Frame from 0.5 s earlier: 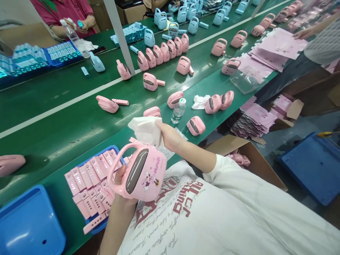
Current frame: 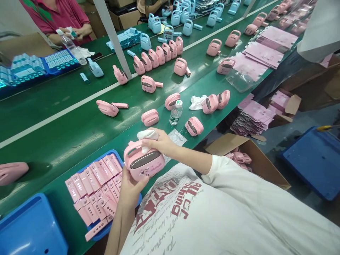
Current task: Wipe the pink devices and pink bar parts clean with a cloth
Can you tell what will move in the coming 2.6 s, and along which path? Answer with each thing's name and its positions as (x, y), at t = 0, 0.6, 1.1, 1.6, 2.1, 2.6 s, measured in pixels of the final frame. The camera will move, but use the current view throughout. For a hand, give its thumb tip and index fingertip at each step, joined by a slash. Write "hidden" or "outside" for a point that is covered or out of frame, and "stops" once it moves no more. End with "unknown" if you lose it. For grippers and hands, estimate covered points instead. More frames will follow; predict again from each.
pink handled speaker device: (144, 160) (133, 162) (136, 163) (131, 159) (127, 156) (117, 169)
white wiping cloth: (148, 136) (144, 147) (136, 138) (122, 159) (129, 148) (142, 178)
left hand: (146, 171)/(134, 155) (142, 165)/(125, 153) (141, 171)/(126, 155) unknown
right hand: (141, 143)/(142, 139) (136, 169)/(138, 156) (144, 119)/(138, 136) (127, 172)/(118, 167) (127, 172)/(121, 158) (145, 195)/(135, 184)

